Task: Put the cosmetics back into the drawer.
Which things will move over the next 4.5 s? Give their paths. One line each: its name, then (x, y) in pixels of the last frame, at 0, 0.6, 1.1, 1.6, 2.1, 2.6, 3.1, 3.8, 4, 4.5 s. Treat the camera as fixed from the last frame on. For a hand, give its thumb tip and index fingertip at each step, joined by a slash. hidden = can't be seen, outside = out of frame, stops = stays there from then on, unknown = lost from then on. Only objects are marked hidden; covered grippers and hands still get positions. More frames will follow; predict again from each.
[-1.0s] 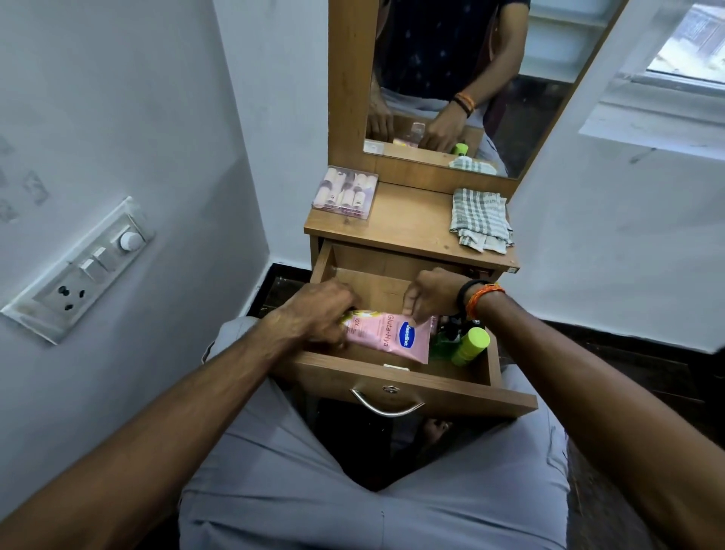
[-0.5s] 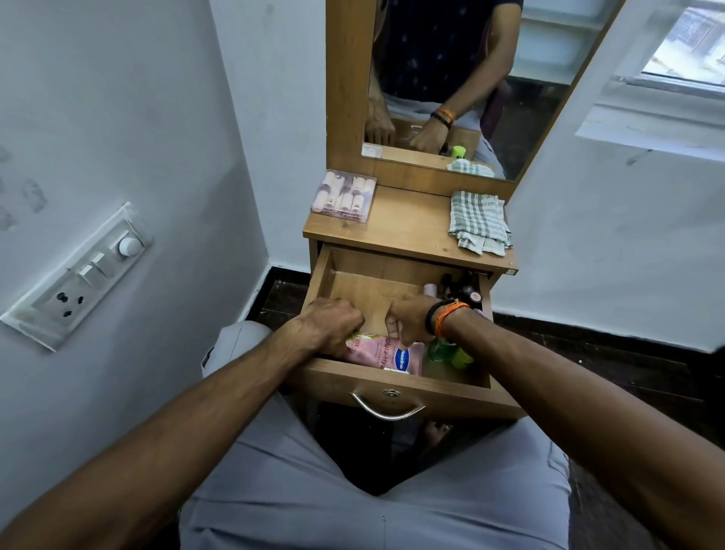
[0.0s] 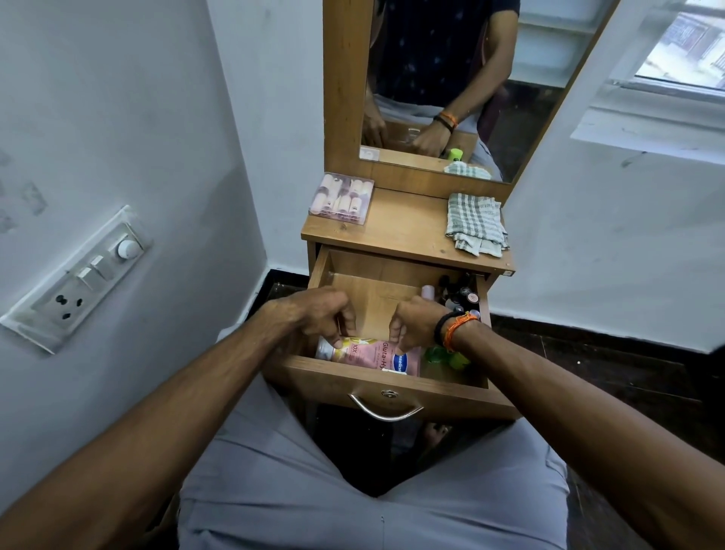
clear box of pink cosmetics: (341, 197) (341, 197) (343, 194) (341, 211) (349, 239) (355, 288) (364, 298) (354, 294) (353, 294) (367, 289)
left hand: (338, 344)/(351, 333) (339, 232)/(337, 224) (324, 202)/(317, 201) (319, 206)/(307, 219) (317, 254)/(319, 244) (318, 305)/(321, 292) (350, 308)/(351, 299) (356, 316)/(355, 305) (356, 320)/(348, 301) (349, 303)/(356, 285)
right hand: (397, 351)/(393, 342) (380, 238)/(377, 241) (363, 217)/(360, 213) (363, 218)/(377, 218) (380, 253)/(385, 245) (392, 308)/(387, 292) (393, 299)/(395, 299) (382, 309)/(381, 308) (377, 314)/(377, 310) (405, 307)/(406, 300)

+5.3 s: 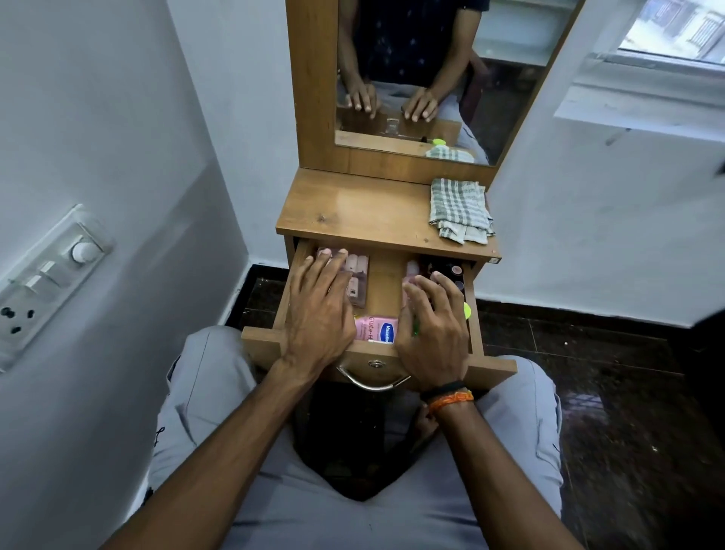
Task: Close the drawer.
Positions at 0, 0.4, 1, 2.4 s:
wooden drawer with metal handle: (379, 331) (381, 305) (383, 279) (383, 262)
left hand: (346, 297)/(347, 269) (354, 258)/(352, 230) (369, 223)/(363, 215) (369, 253)/(369, 212)
right hand: (410, 305)/(411, 285) (406, 264)/(411, 247) (401, 229)/(406, 222) (391, 245)/(400, 220)

